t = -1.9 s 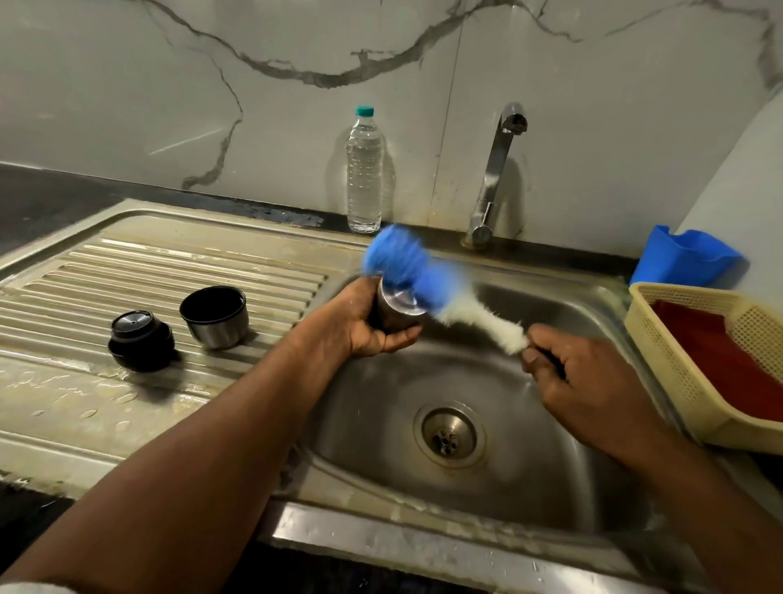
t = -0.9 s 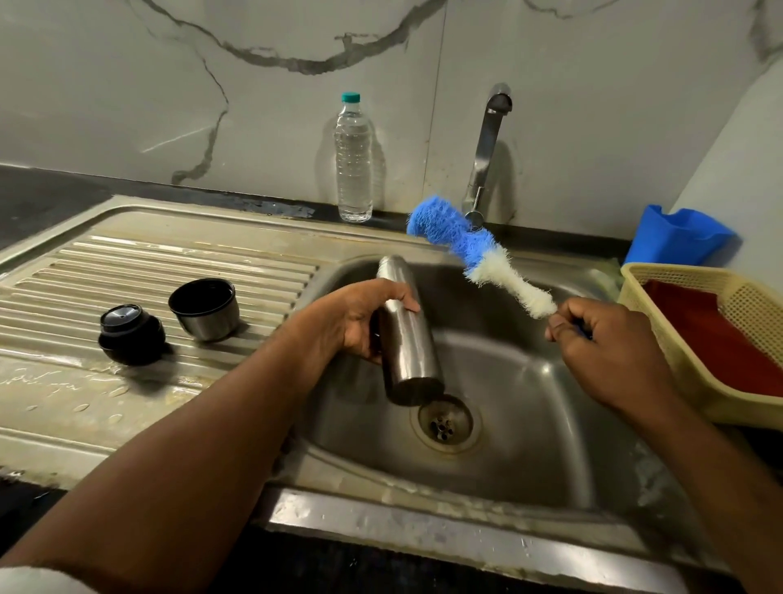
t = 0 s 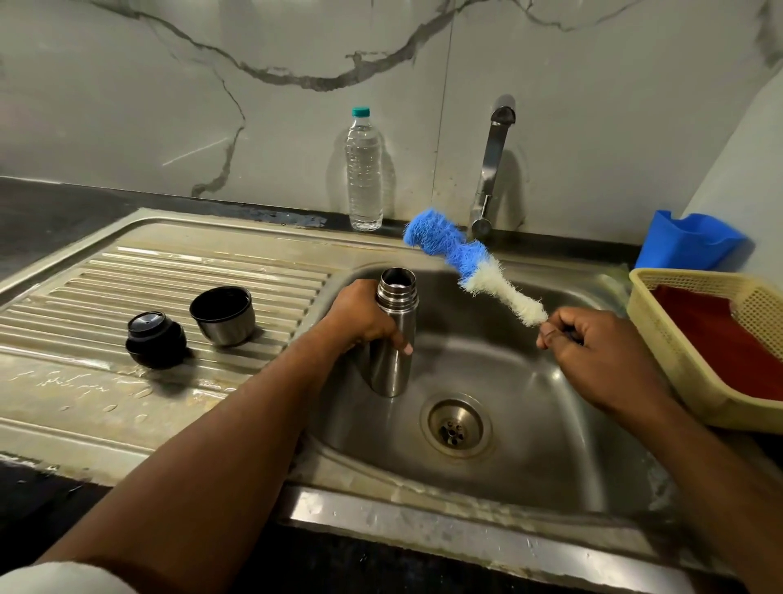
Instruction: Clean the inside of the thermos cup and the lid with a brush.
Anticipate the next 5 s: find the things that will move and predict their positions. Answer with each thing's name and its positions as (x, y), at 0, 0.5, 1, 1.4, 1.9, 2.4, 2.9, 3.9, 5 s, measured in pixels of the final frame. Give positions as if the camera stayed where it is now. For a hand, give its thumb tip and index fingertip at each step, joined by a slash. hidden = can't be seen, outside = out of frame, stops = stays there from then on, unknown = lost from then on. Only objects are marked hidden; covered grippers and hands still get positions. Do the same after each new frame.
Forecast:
blue and white bottle brush: (493, 283) (479, 286) (478, 283) (490, 264) (470, 268) (463, 280) (461, 277) (484, 270) (478, 269)
steel thermos cup with black interior: (223, 316) (223, 316) (261, 285) (408, 236) (395, 236) (382, 250) (383, 244) (394, 219) (390, 217)
left hand: (416, 355)/(396, 307) (357, 303)/(333, 225) (277, 293)/(265, 259) (418, 238)/(401, 206) (383, 220)/(388, 214) (387, 226)/(394, 214) (384, 228)/(392, 209) (393, 211)/(390, 204) (393, 204)/(398, 197)
right hand: (542, 329)/(541, 347) (529, 331)/(525, 345) (525, 330)/(525, 343) (538, 309)/(518, 311) (514, 326)/(504, 332) (506, 333)/(503, 338) (508, 326)/(505, 340) (513, 324)/(508, 348) (512, 324)/(511, 351)

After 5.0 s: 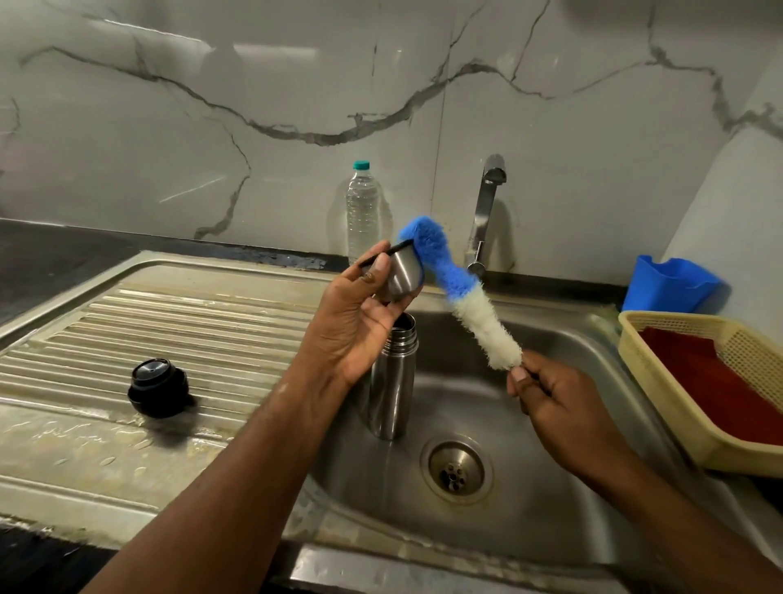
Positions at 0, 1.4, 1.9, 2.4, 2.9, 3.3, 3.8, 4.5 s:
blue and white bottle brush: (477, 315) (470, 320) (459, 319) (453, 329) (476, 308) (491, 312) (453, 333) (451, 325)
steel thermos cup with black interior: (395, 269) (379, 274) (375, 282) (373, 289) (393, 273) (376, 274) (381, 295) (361, 299)
left hand: (399, 258)/(400, 249) (375, 259)/(387, 253) (361, 248)/(389, 258) (351, 254)/(394, 261) (371, 253)/(405, 266) (407, 303)/(380, 251) (381, 313)/(385, 264) (375, 329)/(383, 286)
right hand: (512, 368)/(512, 395) (500, 377)/(499, 394) (507, 373)/(507, 378) (509, 377)/(508, 379) (516, 369)/(512, 371) (544, 358)/(535, 355) (516, 373)/(512, 384) (538, 355)/(525, 334)

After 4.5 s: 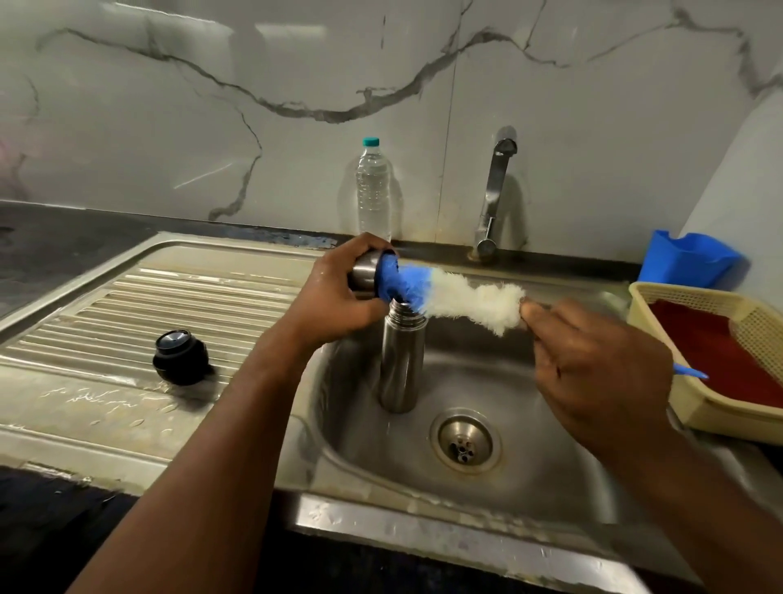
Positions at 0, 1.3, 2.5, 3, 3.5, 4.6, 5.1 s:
blue and white bottle brush: (459, 296) (449, 315) (454, 324) (466, 308) (447, 350) (516, 308) (507, 316)
steel thermos cup with black interior: (371, 273) (354, 324) (357, 331) (359, 317) (376, 281) (426, 445) (413, 446)
left hand: (385, 302)/(392, 260) (356, 355)/(358, 342) (368, 361)/(362, 357) (376, 345)/(368, 341) (387, 312)/(392, 274) (420, 471)/(423, 431) (419, 469)/(414, 427)
right hand: (545, 324)/(532, 305) (553, 333)/(538, 289) (538, 347)/(517, 327) (562, 337)/(538, 305) (490, 399)/(475, 412) (570, 353)/(576, 354) (552, 357)/(563, 346)

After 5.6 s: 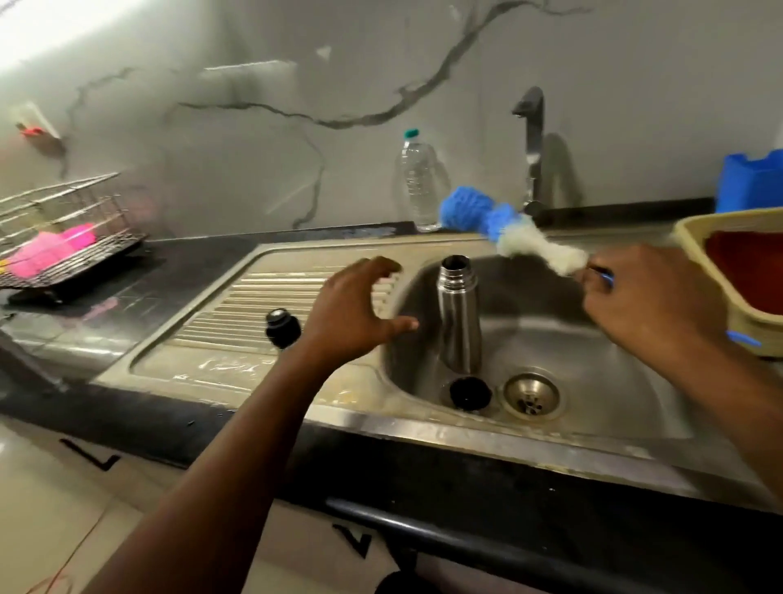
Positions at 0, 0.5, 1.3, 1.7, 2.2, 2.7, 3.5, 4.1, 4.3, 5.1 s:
blue and white bottle brush: (531, 241) (521, 247) (529, 219) (525, 222) (516, 234) (518, 237) (527, 229) (526, 230) (505, 239) (513, 237)
black thermos stopper lid: (283, 328) (286, 324) (449, 205) (447, 206) (441, 213) (432, 219) (442, 206) (437, 202) (430, 215) (432, 205)
left hand: (418, 324)/(400, 276) (308, 340)/(280, 313) (437, 202)/(454, 193) (424, 197)/(457, 197) (419, 195)/(451, 198) (459, 235)/(443, 198) (448, 220)/(446, 207) (432, 213)/(435, 191) (431, 226)/(436, 187) (424, 201)/(430, 186)
right hand: (586, 276)/(596, 294) (576, 290)/(585, 300) (564, 271)/(550, 216) (568, 275)/(546, 220) (566, 281)/(539, 226) (571, 283)/(543, 228) (573, 274)/(554, 221) (565, 279)/(550, 228) (554, 286)/(528, 234) (546, 287)/(528, 239)

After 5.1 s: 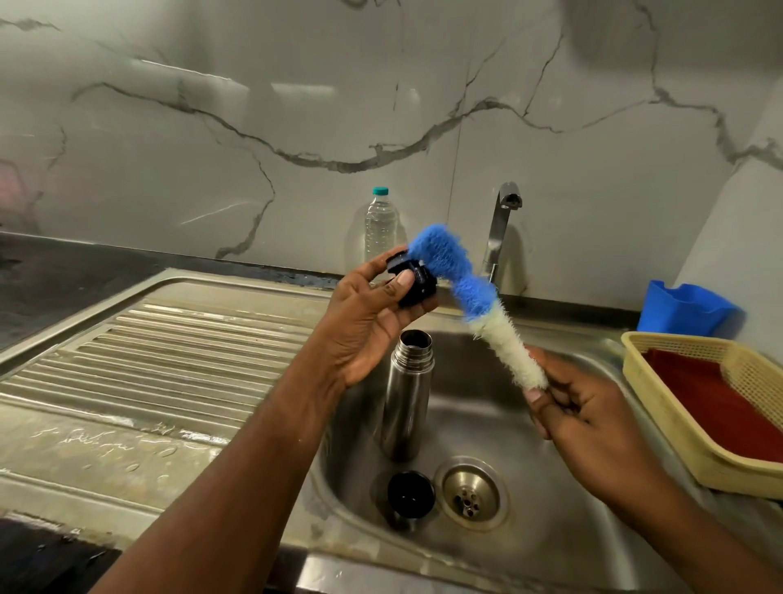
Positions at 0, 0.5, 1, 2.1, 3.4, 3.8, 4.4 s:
black thermos stopper lid: (412, 278) (420, 291) (401, 285) (409, 279) (390, 290) (407, 287) (406, 289)
left hand: (411, 274)/(410, 255) (418, 295)/(434, 263) (412, 281)/(422, 256) (398, 264)/(419, 264) (433, 301)/(408, 269) (432, 304)/(410, 271) (433, 311)/(414, 278)
right hand: (528, 392)/(521, 341) (528, 392)/(522, 341) (525, 397)/(513, 343) (529, 392)/(522, 332) (535, 394)/(516, 334) (548, 389)/(534, 326) (540, 391)/(527, 333)

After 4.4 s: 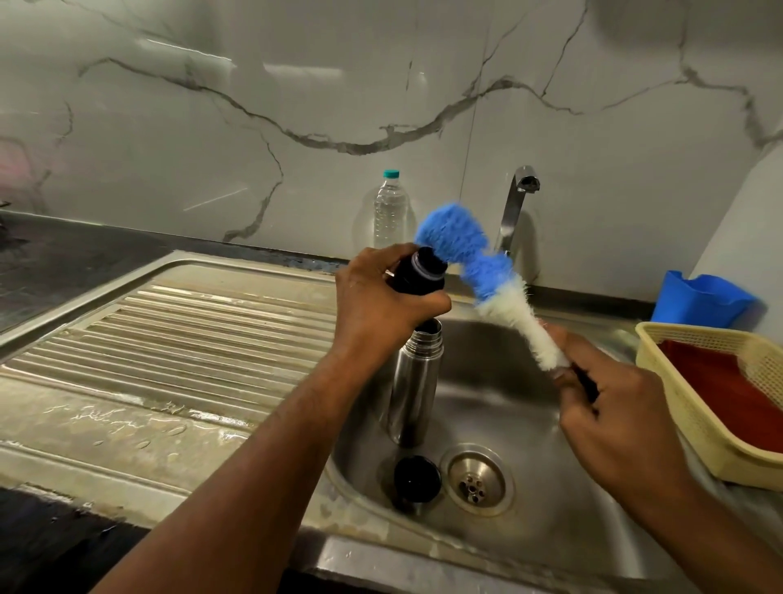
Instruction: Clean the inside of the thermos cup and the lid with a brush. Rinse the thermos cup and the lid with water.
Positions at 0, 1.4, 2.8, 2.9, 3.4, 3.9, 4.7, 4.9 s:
blue and white bottle brush: (514, 309) (532, 308) (548, 313) (562, 307) outside (764, 257) stops
black thermos stopper lid: (418, 272) (422, 275) (379, 492) stops
left hand: (445, 295)/(425, 261) (449, 298)/(425, 266) (461, 442)/(438, 406) (494, 403)/(471, 381) (539, 375)/(528, 338) (539, 381)/(526, 342) (526, 327)/(524, 306) (522, 266)/(512, 251)
right hand: (553, 379)/(542, 319) (564, 368)/(557, 322) (583, 366)/(586, 345) (620, 356)/(609, 338) outside outside (567, 331)/(566, 324) (501, 354)/(504, 352)

